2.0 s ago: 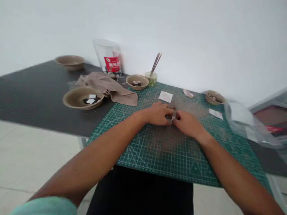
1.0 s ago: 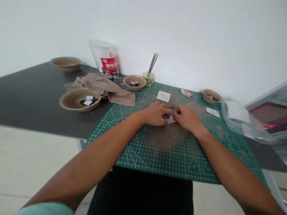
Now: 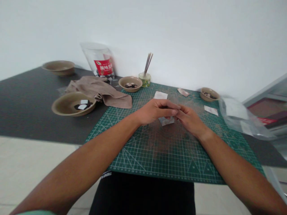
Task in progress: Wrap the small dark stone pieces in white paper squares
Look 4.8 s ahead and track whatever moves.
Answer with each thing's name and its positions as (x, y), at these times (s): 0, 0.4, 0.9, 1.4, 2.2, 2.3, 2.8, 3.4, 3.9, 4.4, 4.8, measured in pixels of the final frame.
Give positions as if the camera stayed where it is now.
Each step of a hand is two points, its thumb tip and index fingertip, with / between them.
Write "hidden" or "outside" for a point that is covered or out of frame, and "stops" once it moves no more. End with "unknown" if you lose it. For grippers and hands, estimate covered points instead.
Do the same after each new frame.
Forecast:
left hand: (178, 114)/(179, 111) (178, 107)/(176, 113) (177, 114)/(181, 109) (177, 109)/(178, 111) (163, 121)/(166, 116) (164, 122)/(168, 115) (165, 127)/(167, 116) (166, 127)/(163, 121) (164, 127)/(164, 119) stops
right hand: (171, 111)/(170, 115) (172, 111)/(169, 115) (174, 109)/(168, 113) (172, 110)/(169, 115) (169, 120)/(168, 116) (169, 121)/(169, 115) (169, 122)/(168, 119) (169, 122)/(170, 123) stops

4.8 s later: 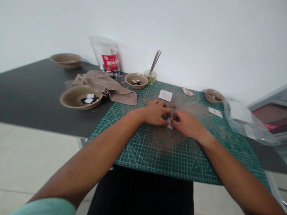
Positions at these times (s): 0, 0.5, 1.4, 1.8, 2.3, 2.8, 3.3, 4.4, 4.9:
right hand: (174, 120)/(174, 122) (174, 119)/(175, 121) (175, 119)/(176, 121) (174, 121)/(174, 123) (176, 116)/(178, 118) (181, 112)/(182, 115) (174, 117)/(173, 119) (173, 120)/(174, 120) (174, 121)/(174, 121)

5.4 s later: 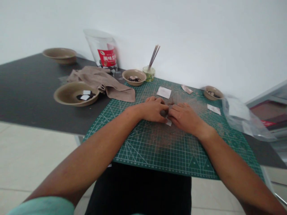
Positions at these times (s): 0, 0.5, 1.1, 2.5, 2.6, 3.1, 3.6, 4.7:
left hand: (167, 124)/(166, 114) (167, 124)/(167, 113) (166, 123)/(167, 114) (166, 123)/(166, 113) (167, 123)/(167, 112) (167, 123)/(167, 114) (167, 122)/(168, 112) (186, 109)/(189, 107)
right hand: (170, 117)/(169, 116) (168, 116)/(168, 114) (171, 118)/(173, 118) (169, 117)/(169, 116) (168, 116)/(168, 115) (170, 118)/(171, 117) (172, 109)/(175, 111) (180, 107)/(176, 107)

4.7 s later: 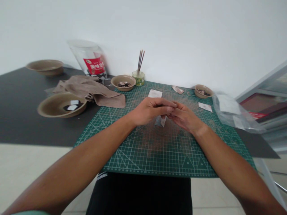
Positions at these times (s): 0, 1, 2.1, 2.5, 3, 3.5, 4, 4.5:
left hand: (173, 111)/(177, 108) (174, 111)/(178, 106) (173, 110)/(178, 107) (175, 111)/(175, 109) (173, 114)/(175, 109) (171, 113)/(174, 109) (161, 117)/(163, 113) (160, 123)/(158, 119)
right hand: (168, 109)/(165, 109) (170, 109)/(168, 111) (170, 109)/(167, 111) (169, 109)/(165, 110) (167, 109)/(165, 109) (168, 109)/(165, 110) (165, 119)/(167, 121) (164, 119)/(166, 121)

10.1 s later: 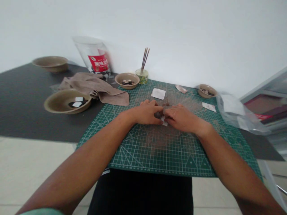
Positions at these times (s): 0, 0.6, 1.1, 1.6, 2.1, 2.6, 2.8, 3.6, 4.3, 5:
left hand: (163, 124)/(162, 116) (163, 124)/(163, 116) (163, 124)/(162, 117) (163, 124)/(163, 117) (162, 124)/(162, 116) (167, 121)/(162, 116) (167, 122)/(162, 117) (178, 109)/(178, 103) (177, 104)/(174, 108) (178, 106)/(179, 102)
right hand: (166, 120)/(167, 122) (168, 116)/(169, 117) (168, 116)/(169, 118) (168, 116)/(169, 118) (167, 117)/(168, 120) (176, 101)/(179, 104) (177, 100)/(180, 105) (174, 101)/(170, 104) (174, 105)/(173, 111) (176, 103)/(172, 112)

